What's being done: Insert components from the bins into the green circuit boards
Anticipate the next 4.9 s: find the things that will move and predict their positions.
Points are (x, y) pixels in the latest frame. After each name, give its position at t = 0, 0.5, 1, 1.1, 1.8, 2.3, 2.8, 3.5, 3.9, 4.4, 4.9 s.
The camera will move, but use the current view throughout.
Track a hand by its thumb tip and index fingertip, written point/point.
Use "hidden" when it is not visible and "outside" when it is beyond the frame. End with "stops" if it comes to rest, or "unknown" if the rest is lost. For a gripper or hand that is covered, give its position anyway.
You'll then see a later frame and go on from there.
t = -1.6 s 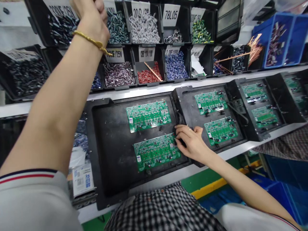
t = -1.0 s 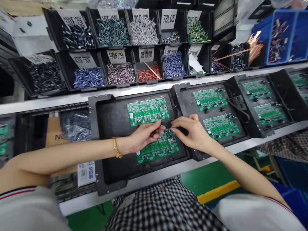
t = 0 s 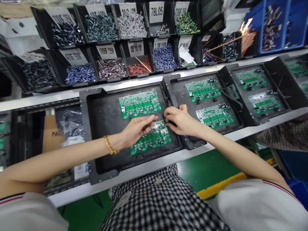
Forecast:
handful of black capacitors: hidden hidden hidden hidden (82, 40) (143, 107) (158, 104) (151, 105) (151, 102) (151, 102) (151, 108)
left hand: (154, 117)/(159, 118) (155, 117)/(158, 122) (140, 86)/(144, 98) (124, 67)/(127, 74) (86, 36)/(90, 38) (144, 93)/(148, 107) (158, 88)/(160, 108) (154, 97)/(161, 98) (153, 99)/(156, 96) (152, 96)/(155, 95) (156, 99)/(158, 101)
right hand: (170, 123)/(169, 125) (170, 122)/(168, 125) (158, 100)/(156, 104) (161, 92)/(159, 95) (161, 91)/(159, 95) (156, 91)/(155, 92) (164, 99)/(162, 101) (160, 89)/(162, 90) (160, 89)/(161, 91) (157, 96)/(155, 98) (164, 88)/(163, 91)

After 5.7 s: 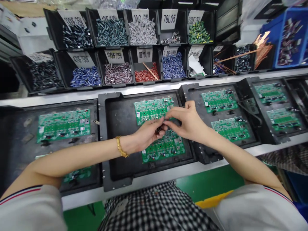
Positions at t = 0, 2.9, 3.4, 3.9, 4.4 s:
handful of small blue and black capacitors: hidden hidden (152, 95) (155, 104) (156, 111)
right hand: (167, 121)/(166, 123) (174, 63)/(170, 65) (155, 87)/(154, 86) (173, 91)/(170, 93) (170, 97)/(168, 102)

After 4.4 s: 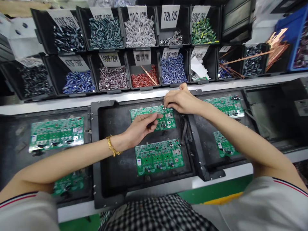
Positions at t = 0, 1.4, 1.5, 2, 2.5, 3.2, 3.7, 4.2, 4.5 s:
handful of small blue and black capacitors: (153, 122) (165, 150) (165, 150) (165, 151) (162, 153) (162, 149) (157, 143) hidden hidden
left hand: (157, 114)/(163, 117) (169, 150)/(171, 147) (169, 149)/(170, 149) (170, 146)/(170, 154) (164, 149)/(170, 152) (167, 146)/(167, 150) (163, 136)/(162, 151) (84, 43)/(77, 32) (86, 42)/(81, 43)
right hand: (169, 104)/(167, 110) (177, 139)/(177, 142) (177, 139)/(177, 143) (177, 140)/(179, 145) (178, 140)/(176, 143) (181, 137)/(174, 140) (173, 140)/(173, 142) (171, 101)/(169, 104) (170, 102)/(168, 106)

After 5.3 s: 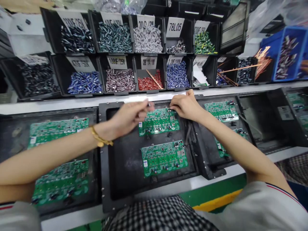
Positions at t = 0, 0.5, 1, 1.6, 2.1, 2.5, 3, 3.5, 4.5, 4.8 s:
handful of dark capacitors: (148, 105) (159, 132) (152, 136) (148, 141) (143, 144) (139, 152) (136, 148) (146, 151) (160, 163) hidden
left hand: (146, 97)/(150, 104) (163, 121)/(162, 134) (158, 130)/(163, 133) (150, 134)/(156, 140) (147, 130)/(151, 144) (142, 146)/(143, 150) (138, 144)/(143, 146) (148, 142)/(150, 155) (166, 155)/(169, 166) (152, 171)/(152, 180)
right hand: (172, 106)/(172, 109) (163, 131)/(161, 130) (176, 112)/(175, 112) (176, 113)/(176, 113) (159, 125)/(161, 124) (141, 127)/(145, 129) (141, 127)/(144, 128) (149, 152)/(149, 149) (177, 156)/(178, 152) (160, 165)/(158, 164)

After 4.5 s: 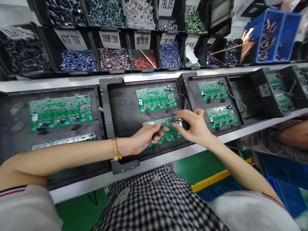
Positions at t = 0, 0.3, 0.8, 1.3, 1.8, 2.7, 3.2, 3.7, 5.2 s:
black tray with two green circuit boards: (147, 119) (147, 119) (153, 120) (178, 113) (193, 109) stops
black tray with two green circuit boards: (53, 133) (53, 133) (53, 133) (53, 133) (53, 133) (71, 139) (99, 131) (118, 125) (128, 128)
left hand: (163, 124)/(166, 132) (151, 133)/(152, 144) (120, 131)/(104, 142) (155, 124)/(140, 128) outside outside (99, 110)/(103, 110) unknown
right hand: (173, 124)/(174, 122) (158, 133)/(156, 133) (153, 136)/(151, 139) (181, 130)/(179, 133) (118, 121)/(113, 113) (119, 130)/(129, 130) (142, 160)/(145, 158) (157, 161)/(160, 153) (114, 108)/(118, 108)

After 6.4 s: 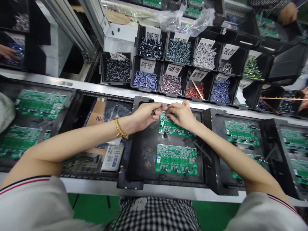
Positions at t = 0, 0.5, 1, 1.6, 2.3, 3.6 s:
handful of black and purple capacitors: (155, 112) (179, 133) (179, 134) (179, 130) (180, 132) (180, 136)
left hand: (161, 105)/(165, 107) (184, 124)/(189, 129) (187, 129)/(192, 129) (183, 122)/(187, 130) (184, 124)/(190, 128) (185, 128)/(189, 135)
right hand: (168, 113)/(167, 116) (192, 125)/(189, 126) (191, 115)/(192, 117) (191, 117)/(190, 116) (197, 119)/(195, 119) (196, 117)/(192, 118)

